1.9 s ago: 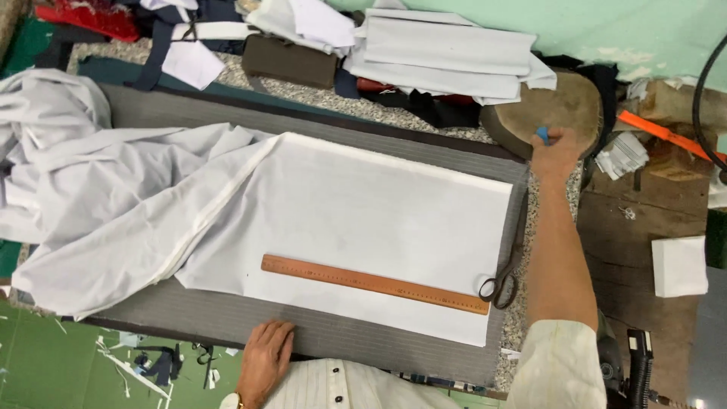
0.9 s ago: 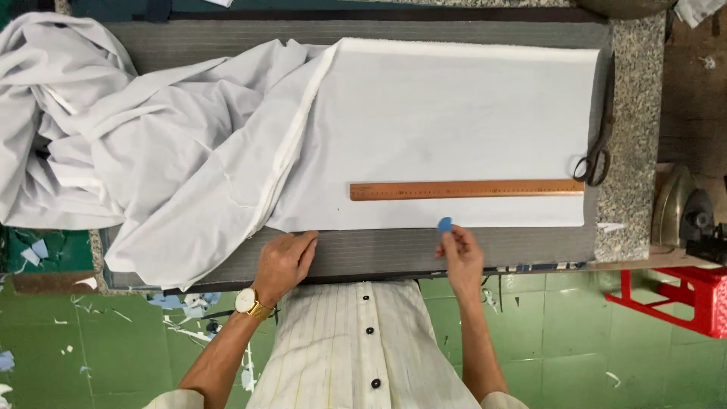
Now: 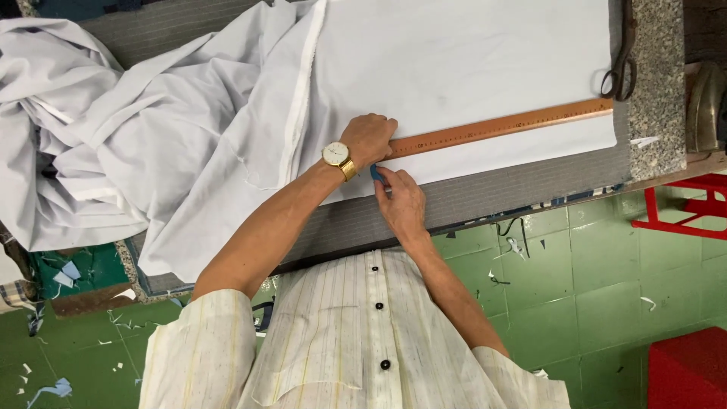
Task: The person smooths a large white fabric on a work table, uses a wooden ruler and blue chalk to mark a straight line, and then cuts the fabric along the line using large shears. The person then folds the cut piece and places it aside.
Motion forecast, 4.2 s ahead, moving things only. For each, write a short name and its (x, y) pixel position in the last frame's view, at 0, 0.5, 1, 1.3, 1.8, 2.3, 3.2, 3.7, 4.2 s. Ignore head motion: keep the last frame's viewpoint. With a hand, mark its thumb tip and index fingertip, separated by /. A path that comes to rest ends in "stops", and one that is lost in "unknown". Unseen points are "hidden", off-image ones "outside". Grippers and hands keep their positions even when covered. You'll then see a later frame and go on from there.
blue tailor's chalk: (375, 173) (376, 175) (435, 204) (531, 188) (616, 58) (648, 47) (486, 169) (450, 137) (388, 67)
wooden ruler: (488, 130) (487, 129) (490, 130) (496, 129) (486, 129) (482, 114) (472, 9) (473, 11) (483, 12)
large black shears: (625, 48) (625, 48) (625, 48) (625, 48) (628, 38) (649, 11) (638, 24) stops
left hand: (390, 155)/(387, 137) (389, 152)/(386, 135) (397, 159)/(392, 143) (413, 156)/(413, 138) (411, 155)/(413, 139) (385, 144)/(391, 123) (387, 36)/(387, 19) (387, 31)/(385, 27) (389, 17)/(392, 20)
right hand: (378, 183)/(379, 171) (375, 181)/(377, 171) (439, 214)/(439, 206) (532, 195)/(530, 193) (618, 64)/(620, 60) (651, 52)/(655, 46) (487, 173)/(488, 166) (454, 140)/(452, 135) (393, 79)/(396, 60)

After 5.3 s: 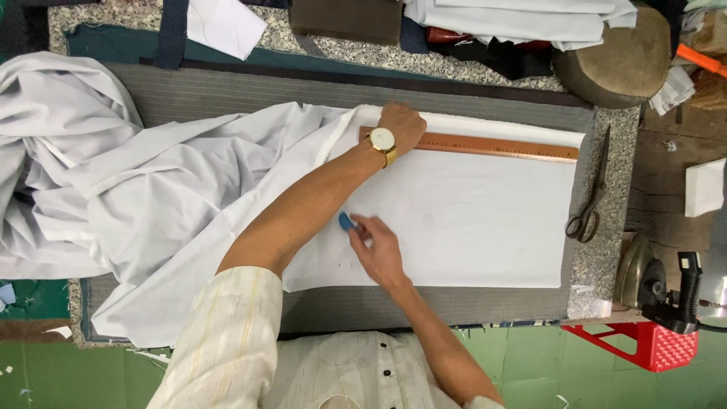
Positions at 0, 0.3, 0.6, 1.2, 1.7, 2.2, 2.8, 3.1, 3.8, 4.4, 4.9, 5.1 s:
blue tailor's chalk: (345, 222) (404, 291) (437, 302) (425, 281) (432, 292) (421, 293) (416, 293) (408, 293) (404, 293) (399, 233) (364, 123) (365, 118)
wooden ruler: (469, 145) (470, 142) (487, 167) (349, 191) (345, 185) (344, 190) (345, 187) (342, 191) (343, 187) (344, 193) (344, 187) (346, 184)
left hand: (410, 130)/(409, 137) (404, 129)/(409, 128) (408, 200)/(402, 204) (345, 292)/(341, 282) (347, 287)/(339, 257) (347, 279)/(339, 249) stops
right hand: (350, 232)/(350, 218) (410, 304)/(411, 289) (439, 312)/(437, 307) (429, 289)/(427, 283) (436, 301)/(434, 295) (426, 301)/(424, 295) (420, 303)/(418, 296) (414, 302)/(411, 295) (410, 300)/(407, 294) (404, 239)/(403, 232) (369, 129)/(370, 119) (369, 125)/(371, 113)

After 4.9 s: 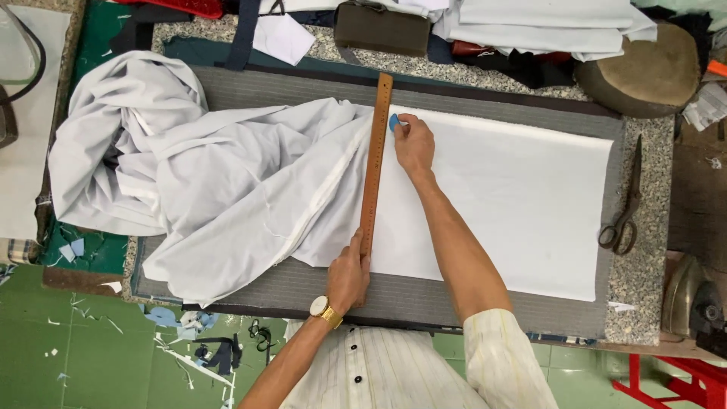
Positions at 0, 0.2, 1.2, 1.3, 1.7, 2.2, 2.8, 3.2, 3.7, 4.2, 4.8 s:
blue tailor's chalk: (394, 122) (395, 118) (399, 292) (432, 282) (464, 264) (445, 173) outside outside hidden hidden hidden
wooden ruler: (373, 182) (375, 180) (373, 186) (370, 193) (373, 189) (402, 125) (386, 115) stops
left hand: (367, 261)/(362, 233) (367, 261)/(361, 233) (368, 262)/(360, 232) (365, 262)/(350, 238) (318, 251)/(326, 251) (329, 112)/(340, 119) outside outside outside (394, 265)/(395, 254) (401, 241)/(400, 224)
right hand: (399, 127)/(400, 118) (399, 124)/(401, 114) (401, 302)/(403, 288) (440, 292)/(444, 278) (470, 273)/(468, 266) (451, 185)/(450, 174) outside outside (531, 224)/(536, 215) (607, 249)/(614, 239) (627, 247)/(633, 233)

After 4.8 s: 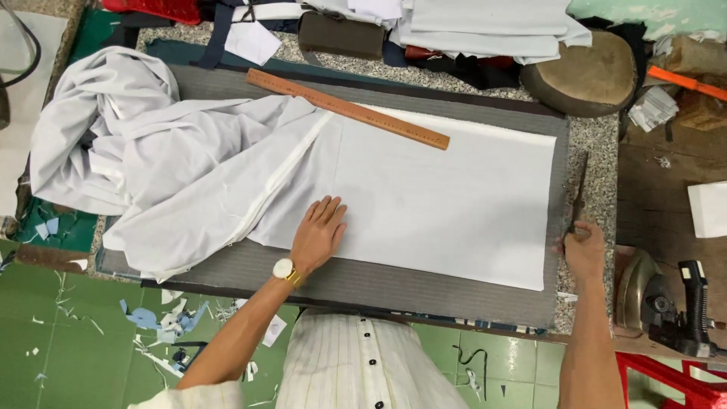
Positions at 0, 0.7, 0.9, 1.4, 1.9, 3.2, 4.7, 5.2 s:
wooden ruler: (349, 109) (347, 89) (343, 85) (343, 85) hidden hidden hidden hidden
large black shears: (577, 207) (456, 406) (439, 385) (371, 326) (334, 333) (316, 305) (319, 294) (318, 292)
left hand: (344, 224)/(345, 208) (364, 115)/(368, 98) (357, 126)/(358, 104) (294, 292)/(296, 279) (298, 267)/(304, 274) (308, 249)/(313, 256) stops
right hand: (570, 238)/(576, 225) outside outside/(421, 396) (370, 361)/(362, 336) (334, 364)/(331, 356) (306, 336)/(311, 326) (305, 324)/(313, 314) (304, 323)/(311, 314)

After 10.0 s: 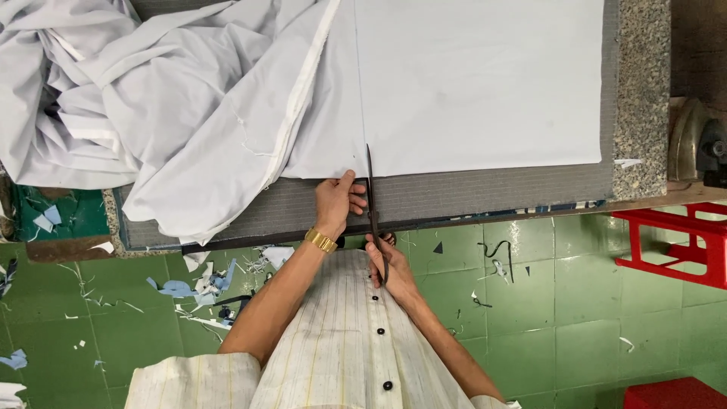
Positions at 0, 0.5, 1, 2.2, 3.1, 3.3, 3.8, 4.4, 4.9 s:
large black shears: (374, 214) (373, 215) (373, 214) (373, 217) (369, 188) (371, 185) (369, 170) (369, 146) (367, 136)
right hand: (369, 244)/(365, 239) (369, 244)/(365, 239) (368, 244)/(365, 239) (366, 248)/(364, 242) (358, 217)/(360, 219) (362, 213)/(364, 217) (359, 193)/(365, 199) (359, 164)/(363, 179) (358, 155)/(360, 176)

